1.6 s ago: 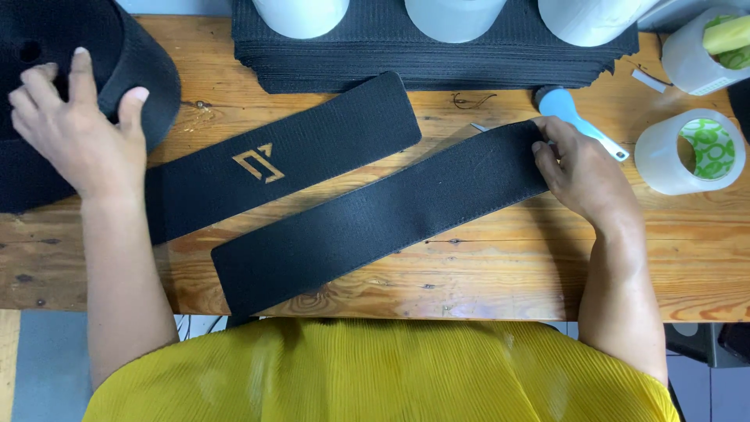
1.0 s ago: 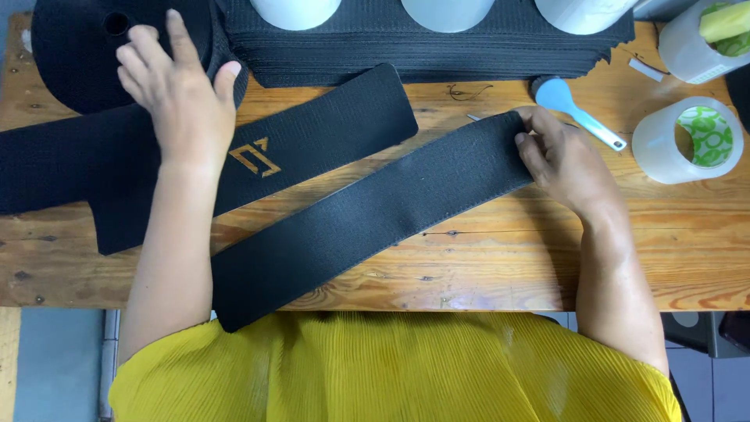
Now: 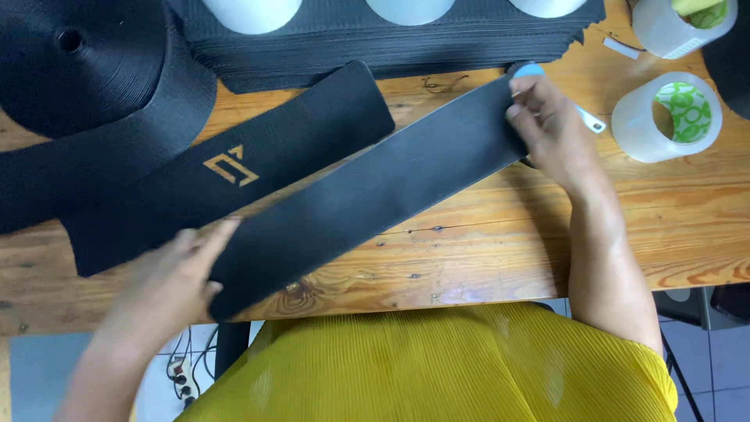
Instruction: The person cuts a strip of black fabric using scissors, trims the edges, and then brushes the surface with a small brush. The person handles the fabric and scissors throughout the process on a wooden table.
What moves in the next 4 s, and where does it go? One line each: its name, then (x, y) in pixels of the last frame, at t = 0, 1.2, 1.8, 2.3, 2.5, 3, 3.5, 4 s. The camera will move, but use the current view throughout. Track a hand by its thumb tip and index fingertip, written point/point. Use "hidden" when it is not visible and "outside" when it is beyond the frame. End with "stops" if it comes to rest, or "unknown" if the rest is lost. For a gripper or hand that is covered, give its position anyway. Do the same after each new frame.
plain black fabric strip: (366, 196) (288, 216) (290, 211) (289, 210) (288, 210) (289, 211) (290, 214) (311, 216)
black-handled scissors: (452, 110) (452, 110) (492, 132) (522, 132) (540, 125) (533, 128) (519, 135) (519, 135)
left hand: (213, 292)/(232, 222) (417, 148)/(414, 133) (413, 145)/(418, 125) (412, 142)/(414, 123) (411, 142)/(415, 124) (409, 144)/(411, 121) (406, 140)/(420, 130) (399, 158)/(411, 136)
right hand: (513, 107)/(508, 95) (524, 138)/(532, 109) (501, 168)/(527, 139) (544, 144)/(555, 144) (563, 145)/(574, 137) (557, 146)/(565, 139) (513, 118)/(532, 100) (470, 161)/(474, 161)

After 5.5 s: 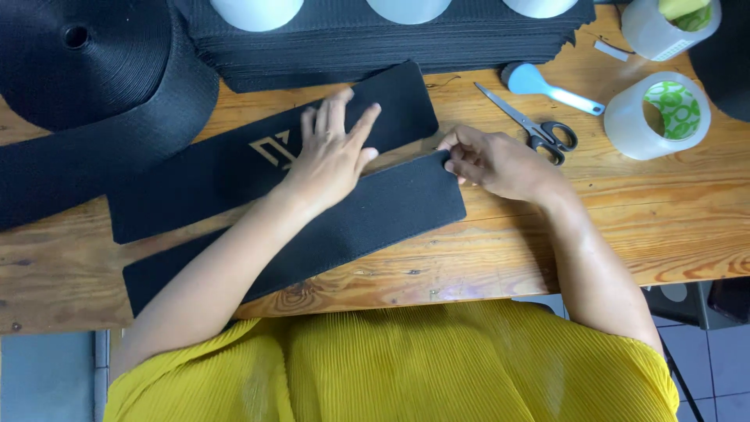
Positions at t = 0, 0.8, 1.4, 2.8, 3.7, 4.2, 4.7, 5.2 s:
plain black fabric strip: (299, 238) (283, 247) (249, 240) (240, 223) (274, 212) (304, 198) (307, 192) (316, 191)
small light-blue brush: (550, 90) (537, 94) (531, 65) (480, 137) (455, 140) (448, 144) (453, 201) (450, 206)
left hand: (371, 147)/(376, 110) (371, 187)/(363, 175) (340, 177)/(355, 164) (311, 132)/(320, 118) (384, 177)/(383, 154) (372, 225)/(386, 158) (378, 220)/(388, 162) (382, 219)/(394, 167)
right hand: (450, 169)/(442, 155) (559, 87)/(565, 87) (544, 80)/(552, 63) (493, 143)/(484, 121) (447, 136)/(446, 119) (446, 157)/(451, 129) (452, 203)/(444, 191) (453, 205)/(444, 191)

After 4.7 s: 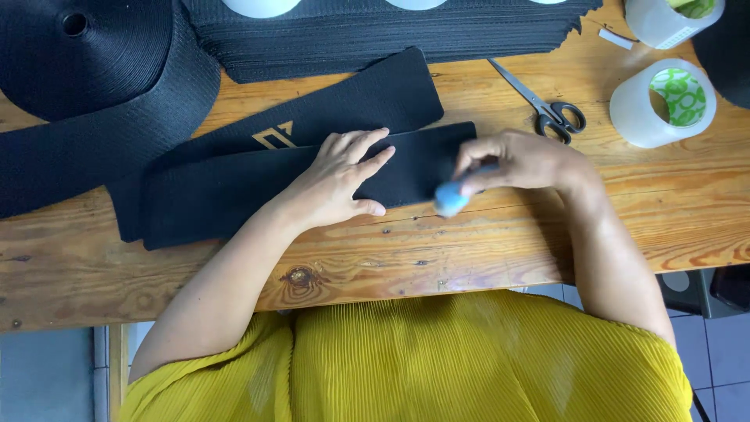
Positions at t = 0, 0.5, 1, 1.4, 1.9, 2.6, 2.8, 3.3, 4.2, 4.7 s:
small light-blue brush: (464, 188) (457, 190) (467, 128) (463, 128) (429, 183) (485, 124) (539, 92) (510, 189) (505, 303) (432, 151)
left hand: (383, 212)/(393, 153) (388, 211)/(399, 158) (386, 211)/(399, 157) (385, 210)/(396, 158) (387, 210)/(397, 158) (386, 211)/(396, 158) (382, 210)/(402, 154) (382, 210)/(403, 154) (391, 206)/(394, 155) (381, 209)/(398, 120)
right hand: (458, 193)/(450, 181) (460, 195)/(451, 181) (464, 140)/(461, 117) (456, 158)/(452, 123) (432, 199)/(427, 181) (476, 136)/(479, 126) (508, 107)/(528, 102) (495, 221)/(496, 205) (509, 311)/(492, 313) (435, 161)/(425, 141)

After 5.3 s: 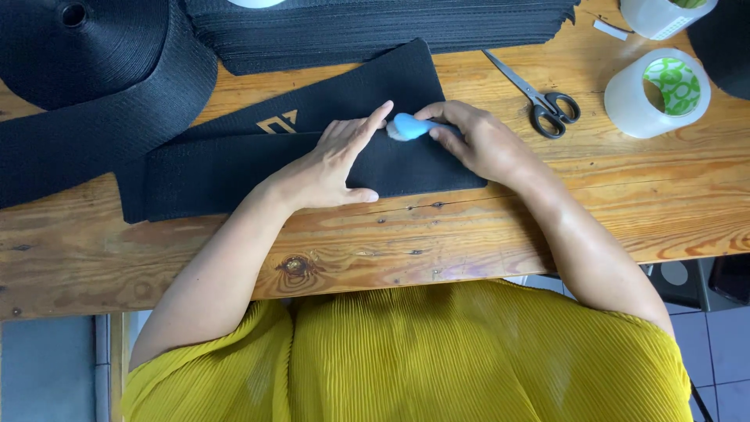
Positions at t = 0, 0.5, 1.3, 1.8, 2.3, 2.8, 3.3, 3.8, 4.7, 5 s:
small light-blue brush: (424, 127) (416, 147) (420, 144) (420, 172) (418, 180) (432, 122) (439, 123) (431, 184) (425, 166) (427, 133)
right hand: (429, 134)/(418, 116) (419, 154)/(404, 142) (420, 154)/(406, 138) (421, 178)/(399, 160) (426, 183)/(404, 173) (439, 133)/(425, 106) (434, 132)/(430, 105) (428, 190)/(410, 172) (421, 174)/(404, 154) (426, 145)/(416, 120)

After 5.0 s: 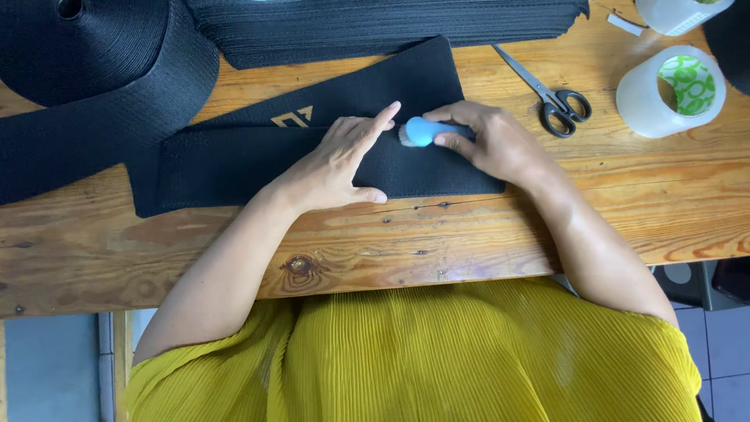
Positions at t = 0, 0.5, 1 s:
small light-blue brush: (436, 131) (425, 182) (436, 178)
right hand: (434, 144)/(424, 118) (426, 186)/(404, 172) (437, 188)/(415, 169)

